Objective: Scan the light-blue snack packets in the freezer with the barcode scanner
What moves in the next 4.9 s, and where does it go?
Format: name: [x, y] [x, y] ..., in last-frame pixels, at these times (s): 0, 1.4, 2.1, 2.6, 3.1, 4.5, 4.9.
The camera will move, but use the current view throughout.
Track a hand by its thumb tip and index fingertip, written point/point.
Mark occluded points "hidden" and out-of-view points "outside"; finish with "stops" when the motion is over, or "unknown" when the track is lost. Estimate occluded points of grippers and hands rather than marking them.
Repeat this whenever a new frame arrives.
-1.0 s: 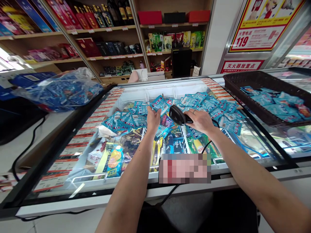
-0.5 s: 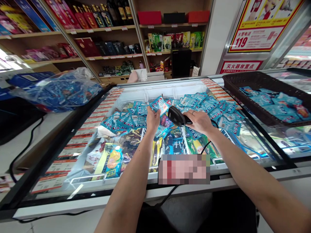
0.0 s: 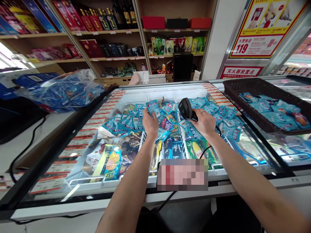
black handheld barcode scanner: [187, 110] [192, 109] [192, 109] [188, 112] [183, 118] stops
light-blue snack packet: [153, 107] [149, 115] [149, 115] hidden hidden hidden hidden
light-blue snack packet: hidden [177, 119] [178, 122] [166, 114] [168, 113] stops
left hand: [154, 113]/[149, 109] [183, 123]/[178, 119] [177, 125]/[173, 116] [163, 116]/[159, 110] [165, 115]/[164, 111] stops
right hand: [191, 118]/[193, 111] [195, 116]/[198, 110] [196, 117]/[198, 110] [193, 119]/[194, 112] [191, 124]/[189, 116] stops

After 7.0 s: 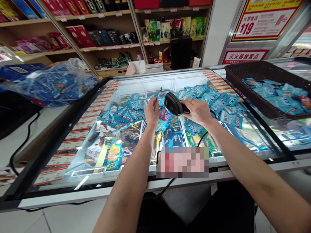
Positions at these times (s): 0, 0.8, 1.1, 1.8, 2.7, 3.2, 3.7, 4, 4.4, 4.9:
black handheld barcode scanner: [175, 104] [173, 107] [173, 107] [187, 97] [189, 97] [196, 92] [196, 92] [193, 93] [187, 95] [180, 105]
light-blue snack packet: [162, 99] [161, 99] [161, 99] [154, 99] [144, 99] stops
light-blue snack packet: hidden hidden hidden hidden hidden [177, 110] [180, 114] [181, 109] [169, 100] [165, 101]
left hand: [158, 102]/[159, 99] [158, 103]/[158, 99] [158, 103]/[158, 99] [154, 101]/[147, 94] [162, 107]/[158, 104] [181, 112]/[176, 113] [189, 124]/[186, 115] [177, 114]/[173, 107] [166, 106]/[162, 99] [163, 106]/[160, 99]
right hand: [183, 111]/[182, 104] [181, 113]/[179, 105] [181, 114]/[180, 106] [192, 105]/[193, 98] [194, 105]/[195, 98] [200, 101]/[203, 94] [200, 102]/[202, 95] [198, 103]/[200, 95] [194, 104]/[194, 93] [189, 111]/[187, 102]

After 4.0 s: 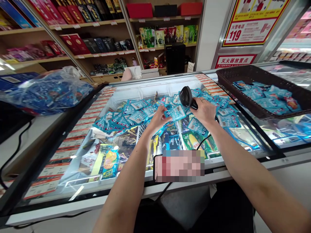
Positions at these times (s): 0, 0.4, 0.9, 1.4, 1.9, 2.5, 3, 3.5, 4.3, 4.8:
black handheld barcode scanner: [187, 98] [181, 99] [175, 109] [175, 111] [175, 111] [175, 112] [175, 113] [175, 112] [186, 101] [188, 100]
light-blue snack packet: [175, 113] [164, 105] [159, 106] [161, 106] [161, 106] [160, 106] [162, 106] [161, 106] [146, 106] [141, 110]
left hand: [173, 118]/[168, 111] [161, 111]/[157, 104] [158, 111]/[155, 104] [159, 111]/[157, 105] [159, 111]/[157, 105] [158, 111]/[156, 105] [158, 111]/[156, 106] [158, 111]/[155, 105] [162, 112]/[162, 112] [174, 118]/[177, 111]
right hand: [192, 107]/[193, 100] [188, 108]/[187, 97] [184, 115]/[182, 107] [183, 117]/[182, 110] [183, 117]/[182, 110] [182, 118]/[181, 110] [182, 119]/[181, 112] [183, 118]/[182, 111] [191, 109]/[193, 102] [192, 108]/[195, 101]

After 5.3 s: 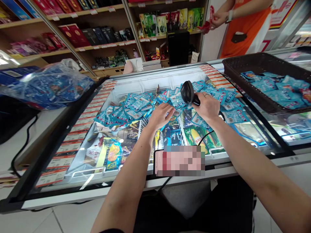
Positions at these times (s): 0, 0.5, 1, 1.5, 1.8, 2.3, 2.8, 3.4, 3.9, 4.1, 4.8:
black handheld barcode scanner: [189, 93] [189, 94] [188, 93] [186, 95] [182, 99] [178, 105] [177, 106] [185, 97] stops
light-blue snack packet: hidden [165, 99] [163, 99] [163, 101] [161, 99] [161, 99] [161, 99] [144, 98] [140, 101] [140, 104] [140, 104]
left hand: [175, 112]/[176, 111] [170, 106]/[168, 106] [168, 105]/[164, 103] [168, 106]/[158, 101] [160, 103]/[157, 95] [160, 102]/[157, 96] [160, 103]/[158, 96] [144, 103]/[136, 93] [145, 105]/[147, 102] [154, 104]/[154, 97] [171, 111]/[166, 102]
right hand: [194, 102]/[196, 95] [194, 103]/[195, 96] [193, 103]/[195, 95] [192, 104]/[193, 96] [190, 107]/[189, 98] [186, 111]/[185, 103] [185, 112]/[185, 105] [191, 105]/[192, 98] stops

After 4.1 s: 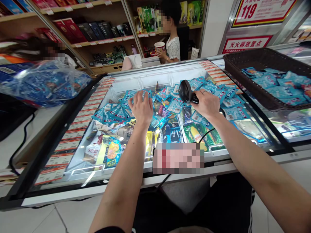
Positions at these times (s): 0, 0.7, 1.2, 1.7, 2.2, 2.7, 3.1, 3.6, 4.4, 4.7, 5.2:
black handheld barcode scanner: [187, 93] [186, 93] [185, 93] [179, 99] [177, 103] [176, 102] [176, 103] [177, 102] [186, 93] [189, 91] [190, 90]
light-blue snack packet: [175, 106] [172, 106] [166, 103] [162, 99] [161, 97] [160, 97] [161, 98] [161, 97] [151, 100] [145, 101] [147, 101]
left hand: [153, 101]/[152, 94] [170, 108]/[165, 99] [166, 105]/[160, 98] [158, 100]/[156, 98] [158, 100]/[155, 98] [157, 100]/[154, 98] [158, 100]/[155, 98] [158, 100]/[155, 98] [161, 103]/[162, 101] [158, 102]/[159, 101] [163, 103]/[164, 96]
right hand: [192, 101]/[195, 94] [191, 101]/[194, 94] [191, 101]/[193, 94] [188, 106]/[187, 99] [185, 110]/[184, 101] [185, 109]/[183, 101] [184, 110]/[184, 101] [185, 109]/[184, 101] [191, 102]/[194, 94] [194, 99]/[197, 91] [194, 99]/[197, 92]

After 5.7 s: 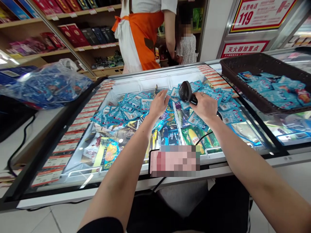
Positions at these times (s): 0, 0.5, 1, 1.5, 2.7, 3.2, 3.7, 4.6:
black handheld barcode scanner: [187, 93] [187, 93] [186, 94] [186, 94] [170, 108] [170, 108] [170, 108] [176, 94]
light-blue snack packet: [165, 96] [167, 97] [165, 97] [155, 94] [156, 100] [156, 100] [156, 100] [133, 103]
left hand: [170, 98]/[169, 90] [175, 103]/[174, 96] [170, 102]/[170, 99] [157, 98]/[148, 88] [152, 103]/[153, 96] [153, 104]/[155, 96] [154, 104]/[155, 96] [142, 105]/[139, 101]
right hand: [191, 102]/[194, 96] [191, 102]/[194, 96] [191, 103]/[194, 97] [191, 103]/[194, 97] [179, 115]/[177, 106] [178, 114]/[177, 107] [178, 115]/[177, 107] [182, 103]/[183, 94]

